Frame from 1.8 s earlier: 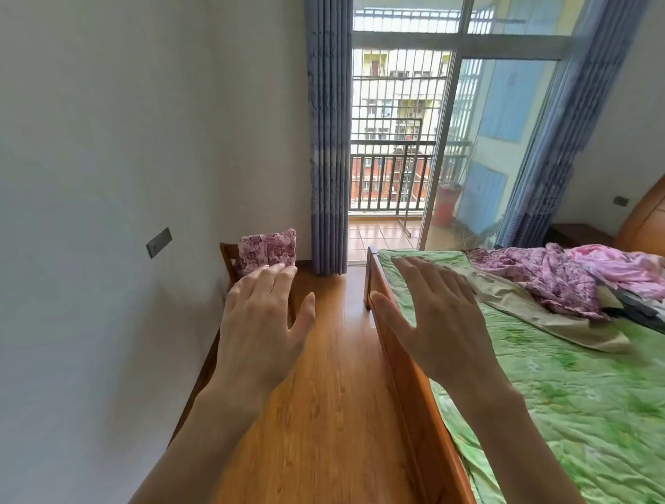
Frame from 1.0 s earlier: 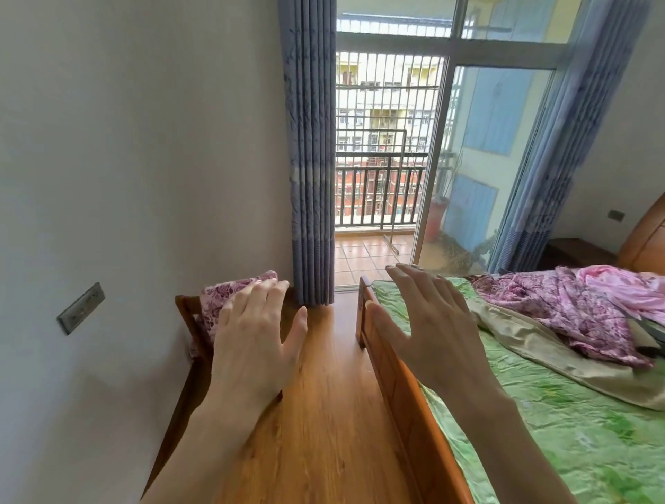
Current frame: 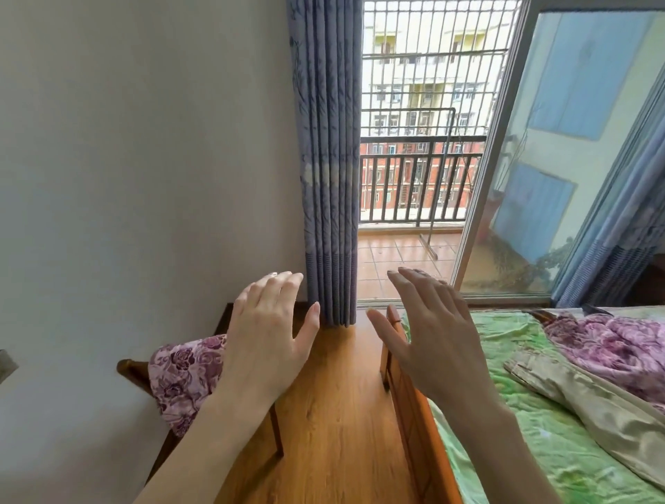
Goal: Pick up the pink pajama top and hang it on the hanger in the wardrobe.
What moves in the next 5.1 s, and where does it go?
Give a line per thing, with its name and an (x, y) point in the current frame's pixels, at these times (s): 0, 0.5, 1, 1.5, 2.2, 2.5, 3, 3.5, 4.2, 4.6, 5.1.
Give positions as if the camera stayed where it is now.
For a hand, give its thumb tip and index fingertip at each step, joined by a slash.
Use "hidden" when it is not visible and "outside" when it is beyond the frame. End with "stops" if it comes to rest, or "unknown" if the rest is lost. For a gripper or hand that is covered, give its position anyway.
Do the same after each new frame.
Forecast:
left hand: (314, 304)/(298, 280) (314, 258)/(299, 245) (327, 218)/(319, 210) (342, 186)/(337, 182) (378, 162)/(375, 158) (393, 157)/(391, 154) (427, 156)/(428, 153) (467, 155)/(472, 153) (552, 168)/(559, 166) (594, 178)/(606, 177) (662, 193)/outside
right hand: (374, 311)/(392, 276) (353, 262)/(365, 243) (363, 214)/(375, 201) (369, 187)/(381, 180) (396, 161)/(406, 161) (410, 157)/(421, 156) (438, 152)/(452, 153) (477, 156)/(494, 158) (555, 174)/(573, 179) (590, 186)/(610, 194) (648, 197)/(664, 209)

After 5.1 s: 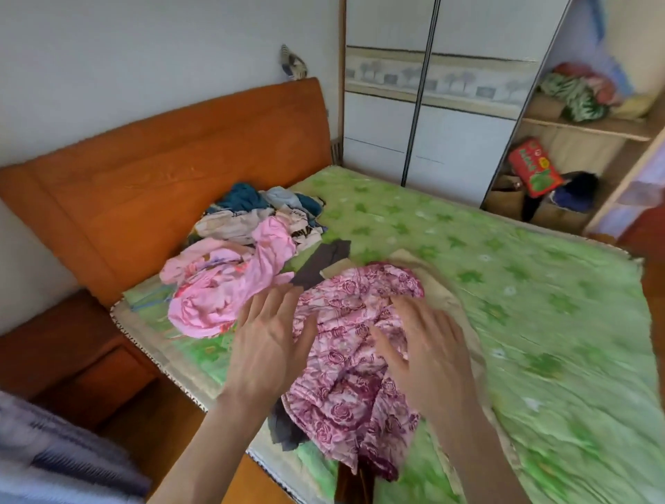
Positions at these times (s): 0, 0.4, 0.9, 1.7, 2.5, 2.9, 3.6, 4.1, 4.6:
pink floral pajama top: (351, 364) (351, 364) (351, 364) (351, 364) (351, 364) (376, 319) (374, 298) (361, 260) (368, 182)
left hand: (311, 312)/(298, 291) (294, 264)/(291, 249) (328, 244)/(327, 233) (357, 241)/(359, 238) (381, 264)/(380, 263) (379, 278)/(380, 270) (374, 251)/(374, 249) (360, 211)/(360, 206) (374, 148)/(374, 138)
right hand: (377, 325)/(392, 301) (355, 276)/(381, 266) (374, 255)/(396, 252) (381, 254)/(398, 251) (402, 282)/(416, 276) (404, 296)/(422, 292) (407, 273)/(410, 272) (399, 242)/(411, 244) (418, 160)/(437, 160)

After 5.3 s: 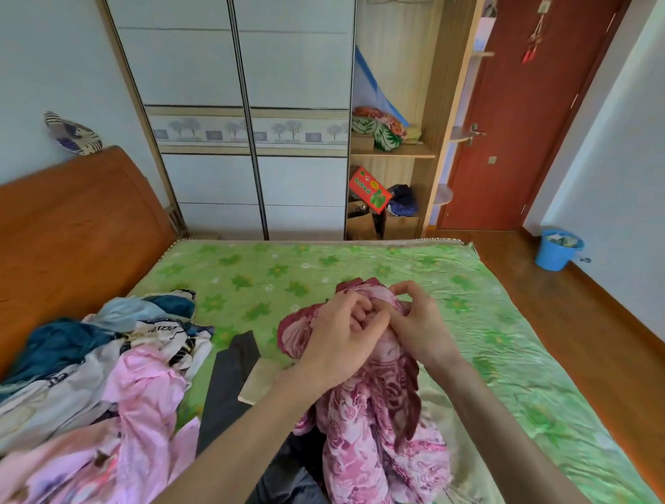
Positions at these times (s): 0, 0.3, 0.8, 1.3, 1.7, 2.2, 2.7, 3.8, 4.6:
pink floral pajama top: (369, 405) (352, 409) (325, 402) (281, 381) (308, 380) (339, 388) (338, 403) (331, 392) (411, 397)
left hand: (385, 312)/(374, 312) (343, 322)/(346, 315) (306, 303)/(311, 312) (236, 287)/(250, 291) (272, 311)/(259, 331) (322, 332)/(311, 296) (316, 330)/(308, 320) (315, 337)/(281, 324) (387, 283)/(369, 306)
right hand: (375, 299)/(384, 298) (371, 303)/(343, 311) (330, 334)/(300, 316) (325, 267)/(324, 276) (352, 261)/(352, 270) (402, 274)/(421, 266) (387, 294)/(391, 310) (400, 288)/(393, 274) (537, 306)/(552, 333)

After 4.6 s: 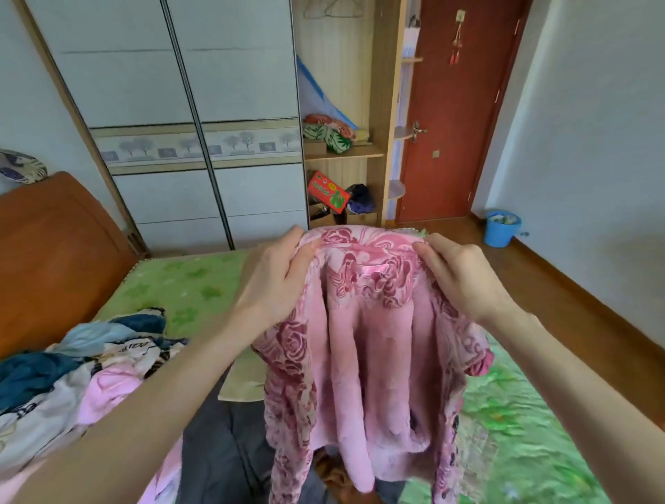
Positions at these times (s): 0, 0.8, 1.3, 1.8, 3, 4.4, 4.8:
pink floral pajama top: (369, 358) (495, 433) outside outside outside outside (611, 168)
left hand: (310, 242)/(299, 260) (489, 278)/(466, 302) outside outside outside (635, 139)/(635, 147) (574, 133)/(571, 139)
right hand: (419, 245)/(429, 261) (605, 365)/(632, 390) outside outside outside outside (610, 131)/(623, 136)

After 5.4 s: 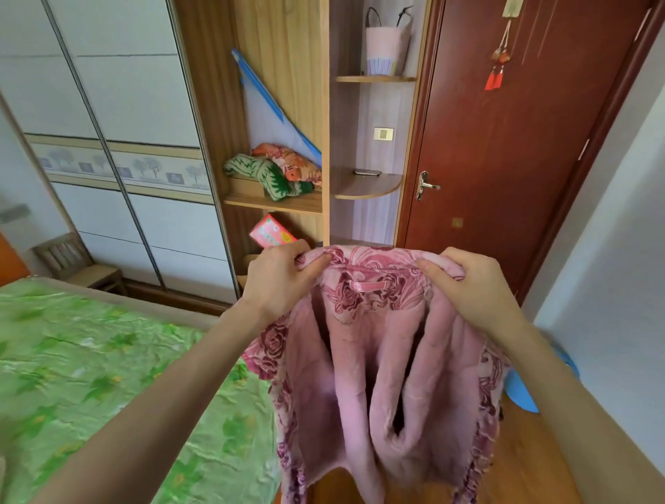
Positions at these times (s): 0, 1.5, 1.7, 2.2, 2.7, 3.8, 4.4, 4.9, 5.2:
pink floral pajama top: (374, 369) (313, 191) (310, 184) (297, 174) (263, 153) (244, 104) (243, 88) (243, 84) (235, 81)
left hand: (326, 255)/(296, 274) (284, 151)/(282, 158) (280, 152)/(278, 159) (267, 148)/(269, 152) (230, 131)/(227, 137) (217, 73)/(216, 82) (221, 50)/(218, 61) (226, 38)/(220, 47) (230, 38)/(222, 47)
right hand: (424, 260)/(442, 282) (323, 147)/(331, 157) (313, 148)/(322, 155) (293, 146)/(306, 148) (258, 125)/(271, 128) (247, 69)/(252, 74) (247, 50)/(258, 60) (245, 31)/(252, 35) outside

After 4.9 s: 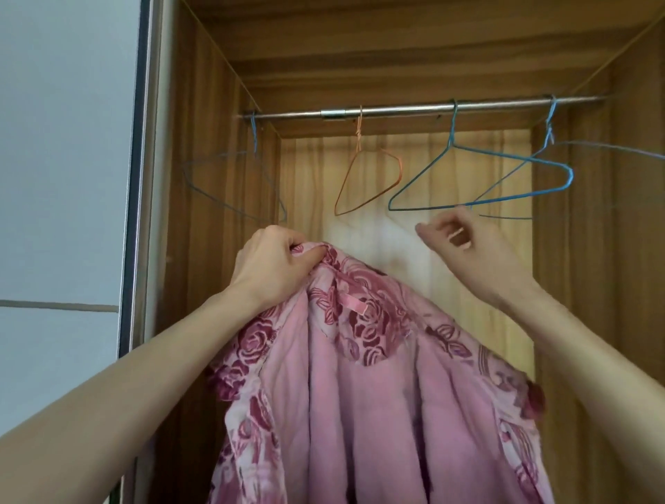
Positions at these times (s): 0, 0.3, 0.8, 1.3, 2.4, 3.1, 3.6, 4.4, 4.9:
pink floral pajama top: (369, 385) (333, 370) (323, 367) (328, 377) (341, 425) (336, 461) (341, 482) outside outside
orange wire hanger: (367, 177) (367, 177) (360, 160) (377, 251) (427, 317) (501, 358) (470, 389) (434, 422) (407, 395)
left hand: (321, 243)/(294, 267) (332, 246)/(300, 268) (328, 246)/(298, 265) (330, 254)/(295, 275) (324, 269)/(302, 288) (324, 272)/(294, 286) (343, 286)/(297, 296) (392, 339)/(367, 336) (367, 340)/(341, 338)
right hand: (416, 228)/(430, 240) (365, 131)/(389, 128) (381, 148)/(382, 152) (390, 232)/(408, 269) (452, 303)/(435, 296) (498, 312)/(481, 330) (439, 340)/(440, 368) (404, 352)/(400, 373) (466, 368)/(432, 371)

